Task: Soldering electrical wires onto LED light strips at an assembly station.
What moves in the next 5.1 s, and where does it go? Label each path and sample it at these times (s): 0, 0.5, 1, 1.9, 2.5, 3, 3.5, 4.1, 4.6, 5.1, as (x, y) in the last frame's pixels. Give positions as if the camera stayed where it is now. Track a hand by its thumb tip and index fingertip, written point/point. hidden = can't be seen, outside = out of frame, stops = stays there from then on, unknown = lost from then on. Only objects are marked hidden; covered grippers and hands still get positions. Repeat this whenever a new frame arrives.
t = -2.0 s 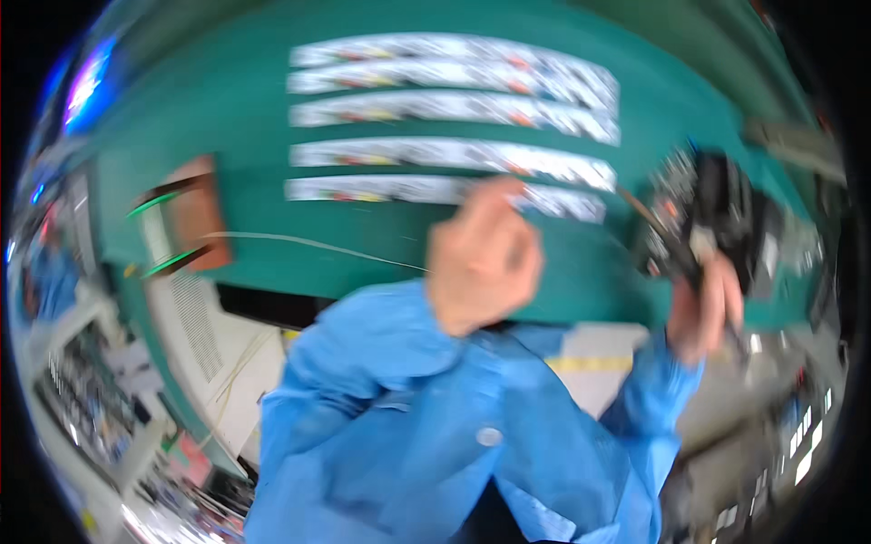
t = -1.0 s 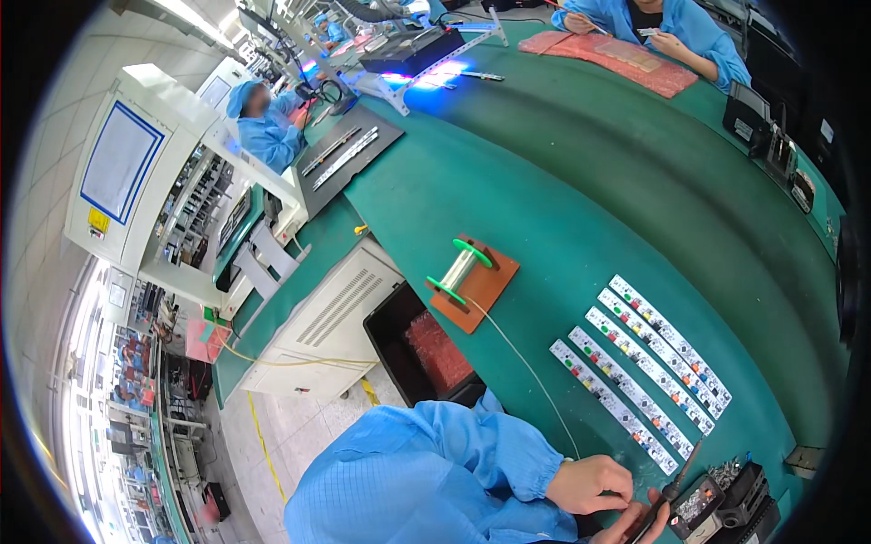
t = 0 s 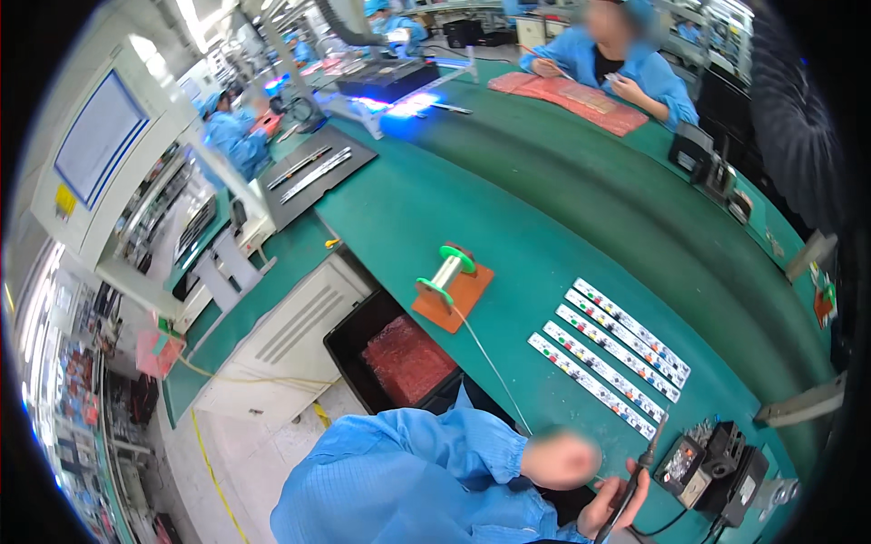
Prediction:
soldering iron: (634, 479) (624, 467) (619, 492) (646, 455) (668, 454) (647, 507) (652, 461) (657, 486) (649, 463) (646, 468)
solder wire: (497, 374) (498, 372) (497, 378) (506, 380) (522, 426) stops
white LED circuit strip: (595, 385) (595, 385) (595, 385) (595, 385) (596, 396) (579, 403) (586, 398) (577, 405) (584, 411) (582, 412)
left hand: (587, 474)/(585, 474) (584, 472)/(582, 473) (590, 472)/(592, 472) (565, 450)/(576, 445) (529, 335)/(527, 329) (527, 332)/(522, 327) (527, 338)/(524, 337) (514, 334)/(518, 333) (509, 349)/(523, 345) (510, 354)/(522, 348)
right hand: (616, 484)/(645, 468) (612, 470)/(637, 454) (598, 484)/(625, 479) (614, 470)/(644, 459) (643, 455)/(672, 438) (631, 519)/(650, 506) (632, 459)/(655, 445) (636, 479)/(666, 472) (620, 463)/(650, 450) (620, 469)/(650, 453)

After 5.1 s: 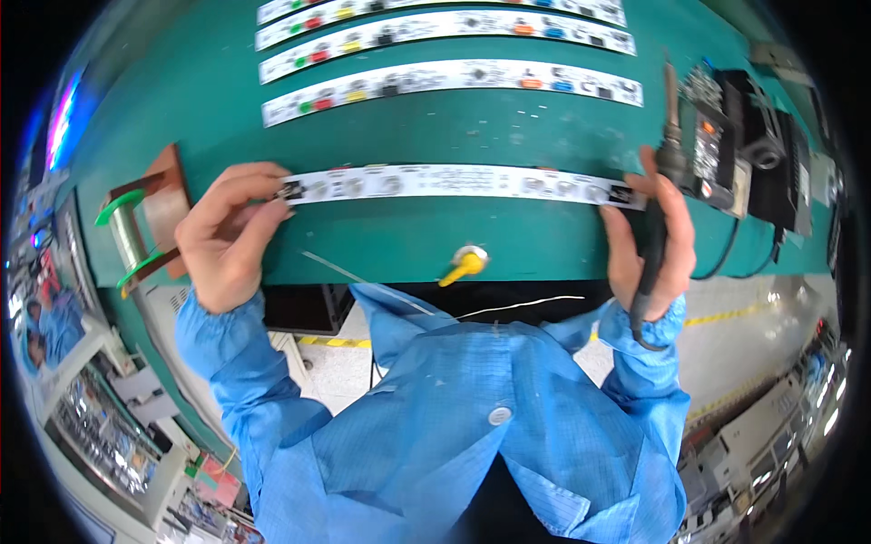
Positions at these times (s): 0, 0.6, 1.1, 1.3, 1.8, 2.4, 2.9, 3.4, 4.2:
soldering iron: (663, 197) (679, 200) (711, 200) (705, 196) (689, 208) hidden (833, 219) hidden (824, 225)
white LED circuit strip: (463, 180) (438, 186) outside outside hidden hidden (745, 266) (721, 439) (755, 250)
left hand: (275, 208)/(275, 186) (260, 232)/(254, 188) outside outside outside (174, 274)/(101, 277) (238, 282)/(178, 229) (356, 186)/(331, 139) (339, 217)/(349, 139)
right hand: (614, 211)/(657, 173) (630, 201)/(677, 173) (664, 220)/(716, 182) (662, 219)/(710, 186) (649, 220)/(696, 187) unknown

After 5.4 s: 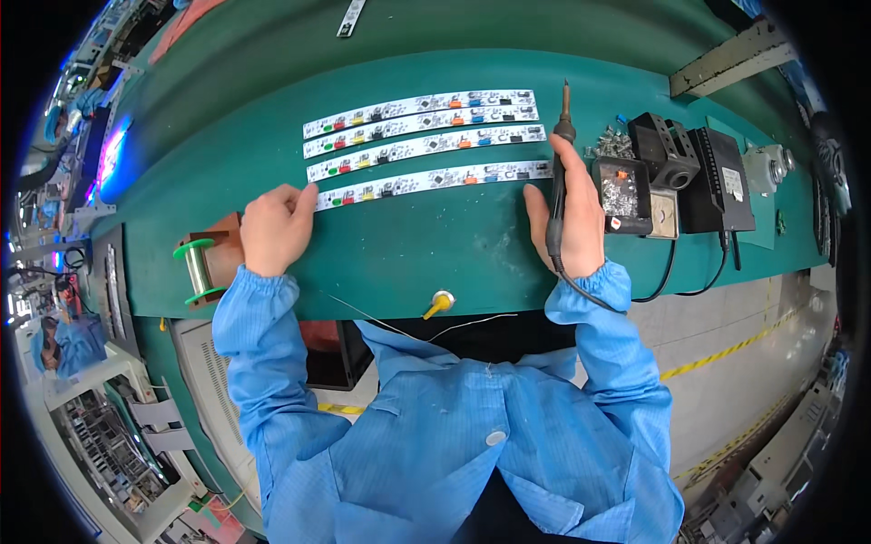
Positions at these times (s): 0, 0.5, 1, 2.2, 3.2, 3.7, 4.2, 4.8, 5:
soldering iron: (561, 170) (591, 244) (559, 266) (602, 233) (607, 230) (634, 258) (657, 285) (596, 235) (591, 232)
solder wire: (388, 326) (388, 326) (369, 305) (391, 291) (386, 280) (384, 282) (379, 285) (389, 288) (389, 288)
white LED circuit strip: (433, 180) (445, 223) (445, 226) (445, 226) (445, 226) (445, 226) (440, 224) (421, 227) (423, 227)
left hand: (310, 187)/(297, 202) (336, 225)/(326, 224) (493, 328)/(503, 318) (524, 299)/(521, 295) (506, 256)/(497, 259) (507, 258)/(498, 261) (507, 268)/(502, 267) (316, 231)/(311, 212) (324, 229)/(324, 212)
right hand: (538, 189)/(558, 137) (562, 254)/(587, 217) (525, 324)/(557, 266) (579, 273)/(609, 234) (614, 220)/(600, 217) unknown

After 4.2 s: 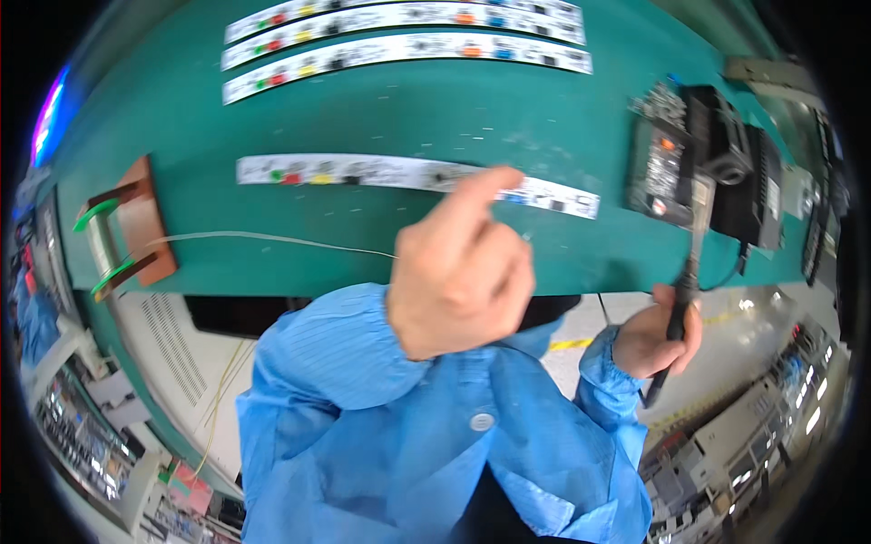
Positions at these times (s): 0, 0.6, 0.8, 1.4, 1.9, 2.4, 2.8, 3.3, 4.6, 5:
soldering iron: (685, 292) (630, 216) (626, 212) (645, 243) (655, 228) (671, 225) (673, 211) (659, 235) (651, 244) (610, 248)
solder wire: (327, 245) (340, 249) (340, 249) (340, 249) (340, 249) (340, 249) (340, 249) (340, 249) (308, 245) (333, 289)
white LED circuit strip: (419, 173) (382, 176) (383, 175) (432, 198) (457, 201) (453, 220) (408, 200) outside hidden hidden
left hand: (512, 245)/(507, 245) (237, 178)/(230, 151) (250, 173)/(251, 148) (211, 209)/(217, 180) (209, 208)/(207, 181) (227, 218)/(220, 196) (216, 223)/(209, 192) outside (470, 263)/(482, 251) (499, 311)/(517, 304)
right hand: (681, 330)/(685, 287) (606, 225)/(634, 191) (587, 212)/(623, 177) (606, 231)/(647, 231) (599, 252)/(664, 226) (629, 260)/(684, 222) (634, 245)/(684, 206) (633, 277)/(667, 231) (624, 277)/(657, 231) (551, 302)/(622, 262)

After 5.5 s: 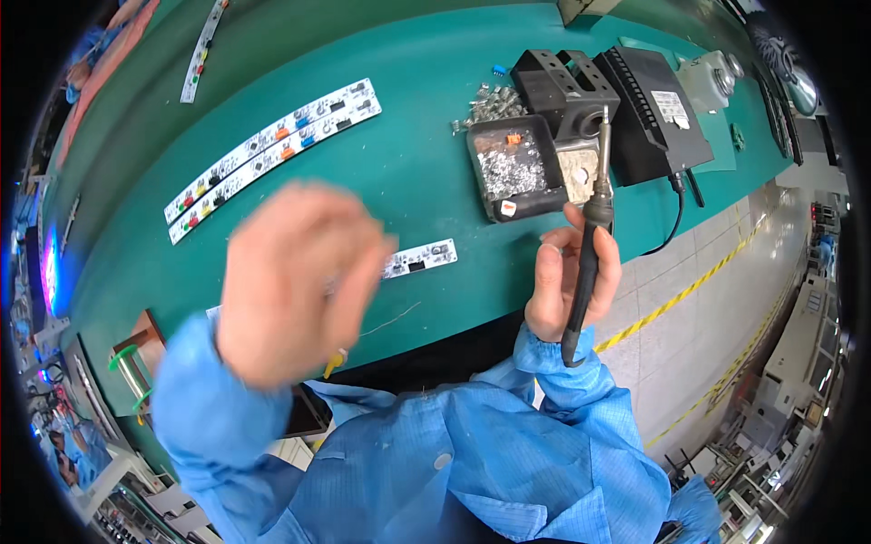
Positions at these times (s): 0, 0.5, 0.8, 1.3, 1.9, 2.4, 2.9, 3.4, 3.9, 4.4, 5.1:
soldering iron: (595, 231) (593, 225) (546, 245) (470, 244) (476, 254) (474, 250) (474, 249) (479, 247) (466, 229) (449, 281) (395, 371)
solder wire: (370, 330) (370, 330) (370, 330) (370, 330) (370, 330) (370, 330) (370, 330) (370, 330) (370, 330) (272, 373) (240, 386)
white LED circuit strip: (333, 284) (333, 284) (333, 284) (325, 302) (319, 307) (319, 307) (326, 305) (330, 302) (326, 290) (334, 287) (334, 287)
small metal spring: hidden (449, 125) (282, 207) (312, 253) (346, 299) (345, 300) (347, 301) (355, 290) hidden hidden hidden
left hand: (373, 253)/(374, 235) (438, 122)/(432, 119) (319, 202)/(321, 201) (300, 282)/(315, 271) (329, 300)/(339, 298) (330, 304)/(341, 295) (334, 301)/(344, 295) (346, 308)/(347, 301) (340, 290)/(350, 281) (400, 361)/(393, 354) (333, 325)/(323, 341)
right hand: (545, 253)/(602, 227) (542, 258)/(607, 224) (491, 275)/(531, 250) (454, 266)/(441, 244) (455, 274)/(443, 264) (457, 274)/(444, 262) (456, 274)/(444, 261) (458, 268)/(448, 249) (452, 247)/(442, 204) (434, 339)/(468, 260) (398, 387)/(396, 372)

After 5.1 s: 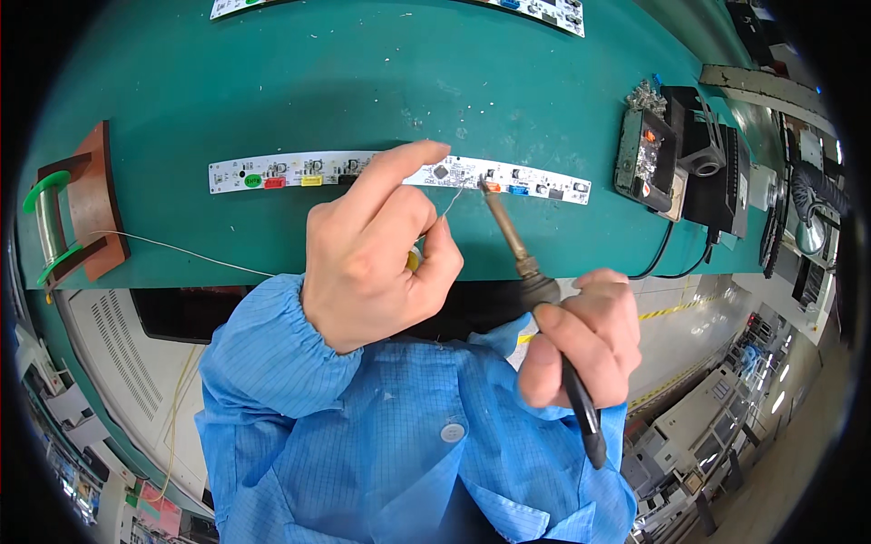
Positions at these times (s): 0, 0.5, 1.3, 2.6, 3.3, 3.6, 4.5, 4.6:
soldering iron: (543, 306) (529, 293) (536, 286) (634, 214) stops
solder wire: (245, 269) (249, 268) (248, 268) (334, 226) (343, 232) (343, 231) (328, 233) (329, 234)
left hand: (428, 217)/(415, 234) (429, 214)/(418, 231) (432, 207)/(420, 225) (498, 214)/(498, 220) (505, 214)/(503, 219) stops
right hand: (531, 326)/(553, 307) (514, 314)/(531, 285) (530, 306)/(544, 275) (654, 224)/(641, 199) (651, 218)/(637, 194) stops

